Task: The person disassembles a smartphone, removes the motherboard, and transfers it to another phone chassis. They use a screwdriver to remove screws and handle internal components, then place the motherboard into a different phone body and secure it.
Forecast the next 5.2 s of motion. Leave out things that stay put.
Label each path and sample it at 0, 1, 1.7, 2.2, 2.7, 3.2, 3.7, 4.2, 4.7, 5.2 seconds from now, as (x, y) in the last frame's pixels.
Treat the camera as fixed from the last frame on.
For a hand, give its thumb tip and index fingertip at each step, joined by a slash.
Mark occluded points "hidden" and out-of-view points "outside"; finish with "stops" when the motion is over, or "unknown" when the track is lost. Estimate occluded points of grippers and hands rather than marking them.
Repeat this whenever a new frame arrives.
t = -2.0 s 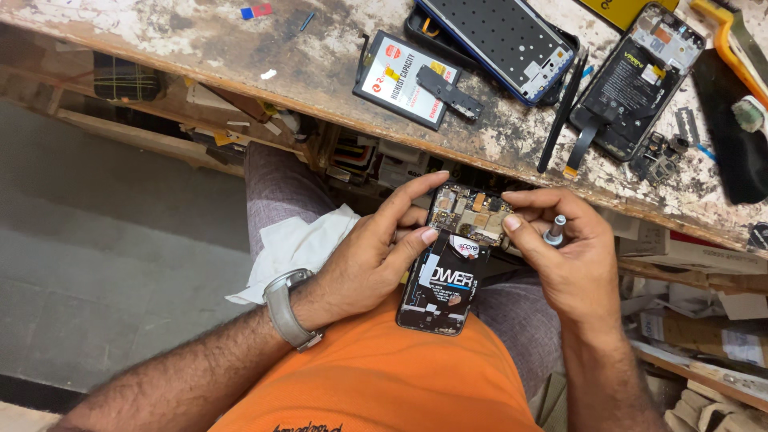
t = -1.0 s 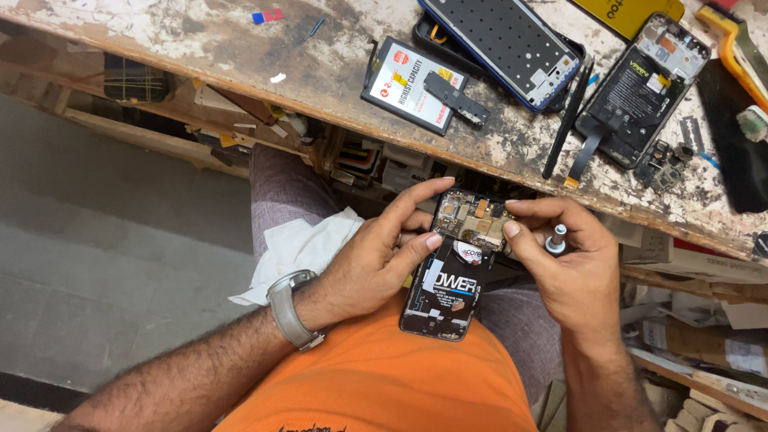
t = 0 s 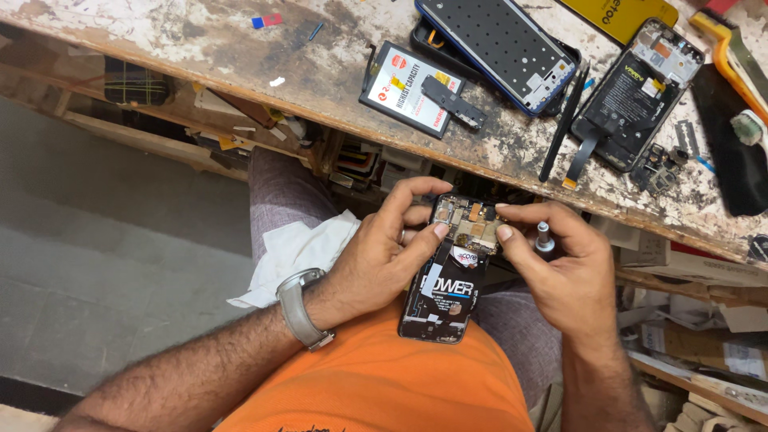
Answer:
small silver screwdriver: (544, 239) (548, 225) (515, 247) (505, 278) (510, 283) (517, 281) (523, 294) (529, 295) (537, 300) (543, 298)
right hand: (503, 233)/(503, 213) (499, 221)/(501, 206) (486, 263)/(495, 209) (493, 265)/(481, 226) (490, 258)/(479, 229) (488, 256)/(478, 223) (497, 261)/(481, 234) (492, 262)/(480, 237) (499, 261)/(495, 233) (499, 260)/(504, 235)

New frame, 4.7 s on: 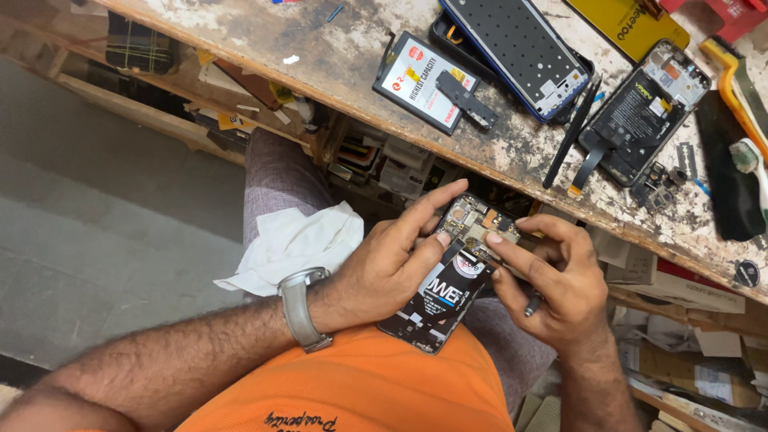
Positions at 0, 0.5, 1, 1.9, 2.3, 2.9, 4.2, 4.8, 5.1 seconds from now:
small silver screwdriver: (532, 306) (538, 304) (537, 301) (527, 303) (510, 295) (526, 284) (601, 280) (581, 267) (558, 237)
right hand: (496, 265)/(496, 236) (497, 264)/(504, 239) (497, 264)/(501, 240) (489, 268)/(487, 245) (490, 262)/(488, 233) (496, 259)/(500, 228) (673, 279)/(605, 273) (627, 269)/(580, 256) (602, 214)/(558, 226)

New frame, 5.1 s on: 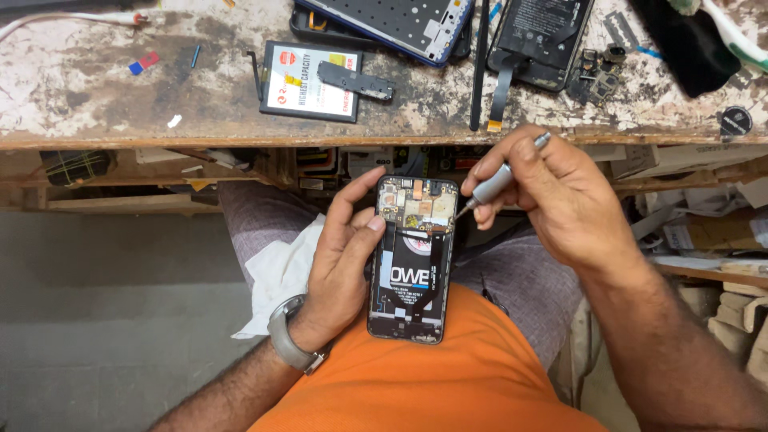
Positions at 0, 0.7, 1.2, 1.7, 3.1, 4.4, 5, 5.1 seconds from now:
small silver screwdriver: (496, 184) (492, 188) (495, 245) (489, 258) (458, 263) (453, 270) stops
left hand: (377, 222)/(381, 171) (379, 221)/(381, 167) (374, 218)/(373, 162) (375, 220)/(373, 165) (379, 234)/(376, 171) stops
right hand: (528, 143)/(493, 172) (518, 142)/(487, 176) (452, 230)/(456, 209) (455, 256)/(458, 259) (462, 237)/(424, 194) (463, 260)/(402, 216) (474, 256)/(406, 217) (477, 256)/(408, 218)

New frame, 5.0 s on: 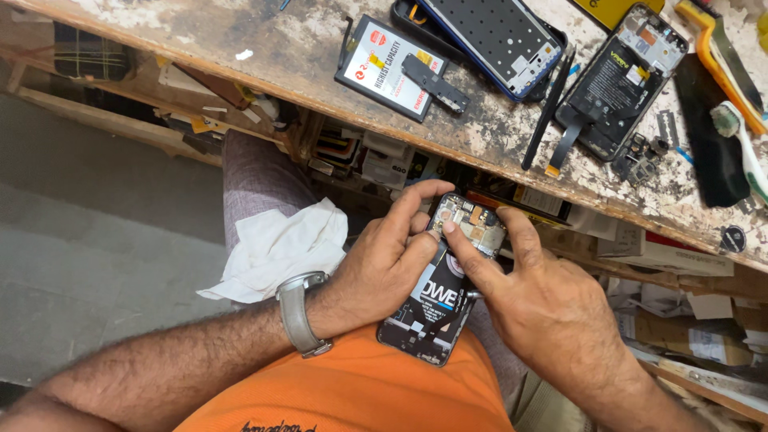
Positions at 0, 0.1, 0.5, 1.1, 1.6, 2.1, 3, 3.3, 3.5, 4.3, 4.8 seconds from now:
open black smartphone body with battery: (440, 280) (441, 279) (448, 273) (451, 275) (449, 268) (436, 268) (431, 265) (435, 260) (431, 259) stops
phone motherboard: (469, 224) (470, 223) (476, 222) (475, 226) (470, 218) (454, 220) (445, 215) (450, 211) (446, 209) stops
small silver screwdriver: (473, 294) (473, 293) (552, 265) (521, 249) (521, 238) (519, 235) (510, 231) (520, 218) (514, 233) (495, 242) (489, 241)
left hand: (426, 238)/(446, 184) (425, 237)/(445, 183) (431, 235)/(451, 176) (434, 235)/(453, 177) (432, 228)/(447, 173) (451, 231)/(447, 209) (443, 223)/(435, 210) (429, 225)/(440, 202) (423, 246)/(430, 200) (426, 249)/(426, 204) (423, 244)/(423, 203)
right hand: (499, 282)/(448, 226) (501, 283)/(449, 228) (494, 254)/(507, 189) (468, 235)/(476, 227) (467, 227)/(471, 226) (470, 234)/(464, 225) (473, 218)/(466, 227) (502, 211)/(476, 207) (489, 234)/(472, 216) (468, 237)/(463, 216) (458, 240)/(460, 211)

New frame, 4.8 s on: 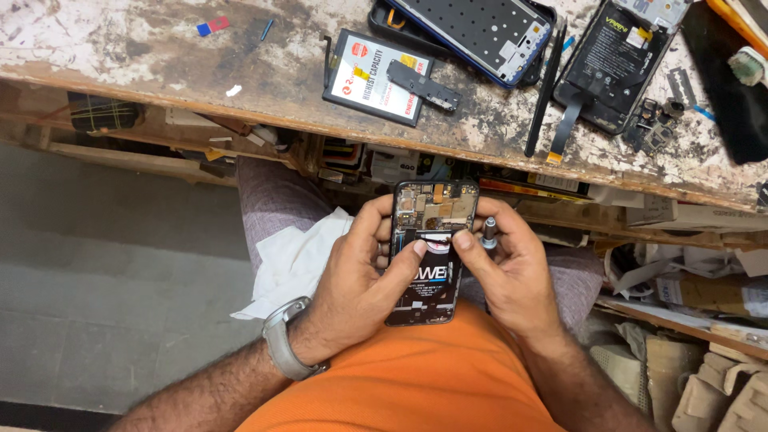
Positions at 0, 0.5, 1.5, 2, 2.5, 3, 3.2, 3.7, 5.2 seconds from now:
left hand: (420, 246)/(416, 203) (421, 246)/(417, 203) (425, 250)/(418, 203) (421, 246)/(416, 206) (417, 245)/(418, 200) (418, 241)/(422, 203) (414, 231)/(419, 207) (409, 230)/(418, 207) (415, 240)/(426, 222)
right hand: (457, 236)/(456, 206) (463, 236)/(460, 204) (464, 229)/(461, 216) (466, 236)/(461, 213) (463, 233)/(458, 206) (460, 237)/(458, 209) (458, 242)/(456, 211) (456, 243)/(454, 215) (450, 250)/(454, 221)

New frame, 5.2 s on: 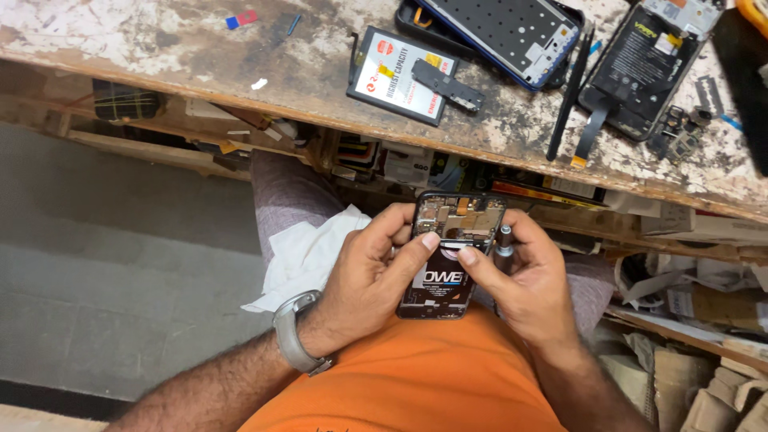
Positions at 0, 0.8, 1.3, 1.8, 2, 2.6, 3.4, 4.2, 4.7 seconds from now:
open black smartphone body with battery: (448, 257) (449, 257) (450, 253) (454, 254) (454, 254) (438, 235) (429, 220) (481, 195) (487, 198)
phone motherboard: (460, 220) (460, 218) (461, 216) (466, 216) (466, 216) (439, 183) (439, 156) hidden hidden
small silver screwdriver: (505, 246) (507, 235) (510, 236) (511, 232) (509, 232) (488, 240) (462, 252) (565, 275) (574, 275)
left hand: (431, 241)/(442, 223) (434, 243)/(444, 223) (435, 240)/(440, 220) (440, 242)/(446, 223) (441, 244)/(448, 223) (417, 216)/(426, 198) (388, 202)/(448, 204) (497, 284)/(457, 131) (506, 284)/(473, 129)
right hand: (465, 252)/(470, 223) (470, 240)/(474, 222) (473, 242)/(476, 226) (478, 236)/(479, 223) (477, 235)/(477, 222) (458, 246)/(459, 217) (444, 236)/(440, 196) (513, 248)/(525, 207) (520, 248)/(535, 194)

